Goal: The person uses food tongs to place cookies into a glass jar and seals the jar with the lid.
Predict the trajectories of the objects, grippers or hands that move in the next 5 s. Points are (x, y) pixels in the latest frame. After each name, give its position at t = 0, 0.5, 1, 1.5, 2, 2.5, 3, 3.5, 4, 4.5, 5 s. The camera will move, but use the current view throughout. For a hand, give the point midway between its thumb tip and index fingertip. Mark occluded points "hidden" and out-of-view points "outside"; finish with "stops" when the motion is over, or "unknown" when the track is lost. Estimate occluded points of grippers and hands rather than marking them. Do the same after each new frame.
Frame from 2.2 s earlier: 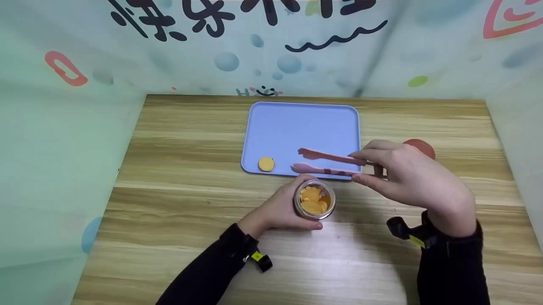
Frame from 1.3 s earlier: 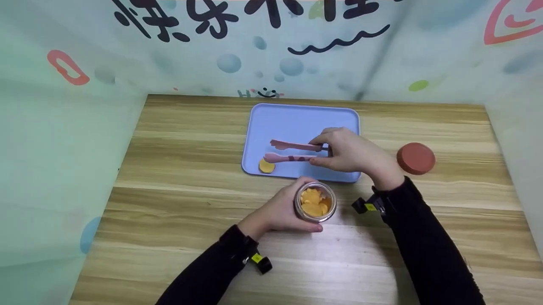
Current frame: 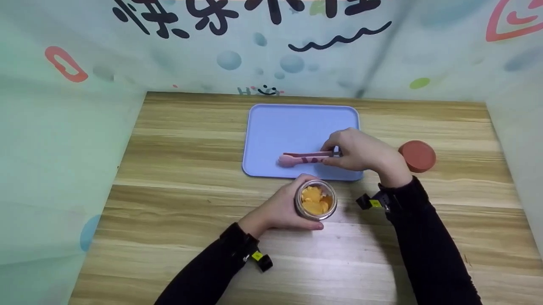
pink food tongs: (316, 158) (339, 152) (357, 189) (359, 194) (359, 196) (364, 180) (366, 119) (332, 130) (326, 142) stops
right hand: (322, 154) (353, 154) (375, 187) (376, 197) (374, 200) (377, 180) (371, 127) (334, 137) (336, 134) (396, 142) (400, 145)

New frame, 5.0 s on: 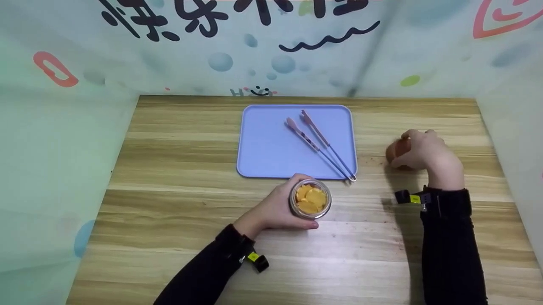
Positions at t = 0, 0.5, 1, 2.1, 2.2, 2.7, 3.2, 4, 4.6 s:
red jar lid: (402, 153) (343, 162) (317, 196) stops
right hand: (392, 143) (337, 157) (310, 193) (304, 195) (305, 196) (324, 196) (304, 197) stops

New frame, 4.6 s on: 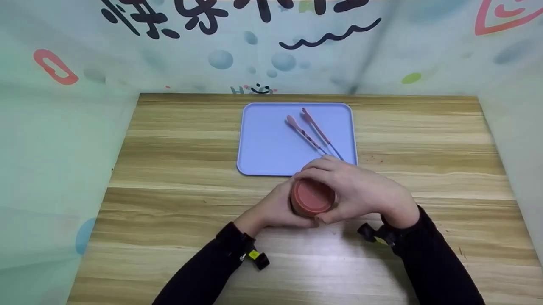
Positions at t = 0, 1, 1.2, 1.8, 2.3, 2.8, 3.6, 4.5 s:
right hand: (306, 193) (309, 186) (303, 195) (311, 183) (301, 192) stops

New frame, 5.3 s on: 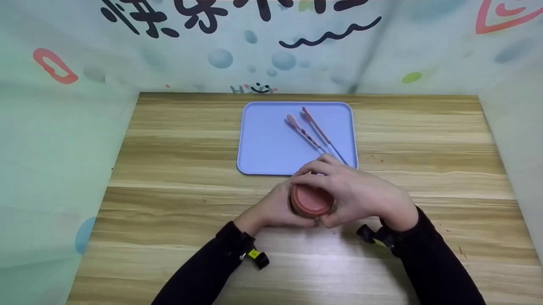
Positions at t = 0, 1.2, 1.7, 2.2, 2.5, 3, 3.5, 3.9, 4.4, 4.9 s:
left hand: (316, 194) (315, 195) (316, 193) (313, 190) (315, 193) (313, 190) (314, 192) (313, 190) (312, 187) (311, 183)
right hand: (306, 196) (313, 194) (305, 194) (303, 192) (304, 190) (302, 193) (305, 187) (304, 191) (301, 191) (299, 187)

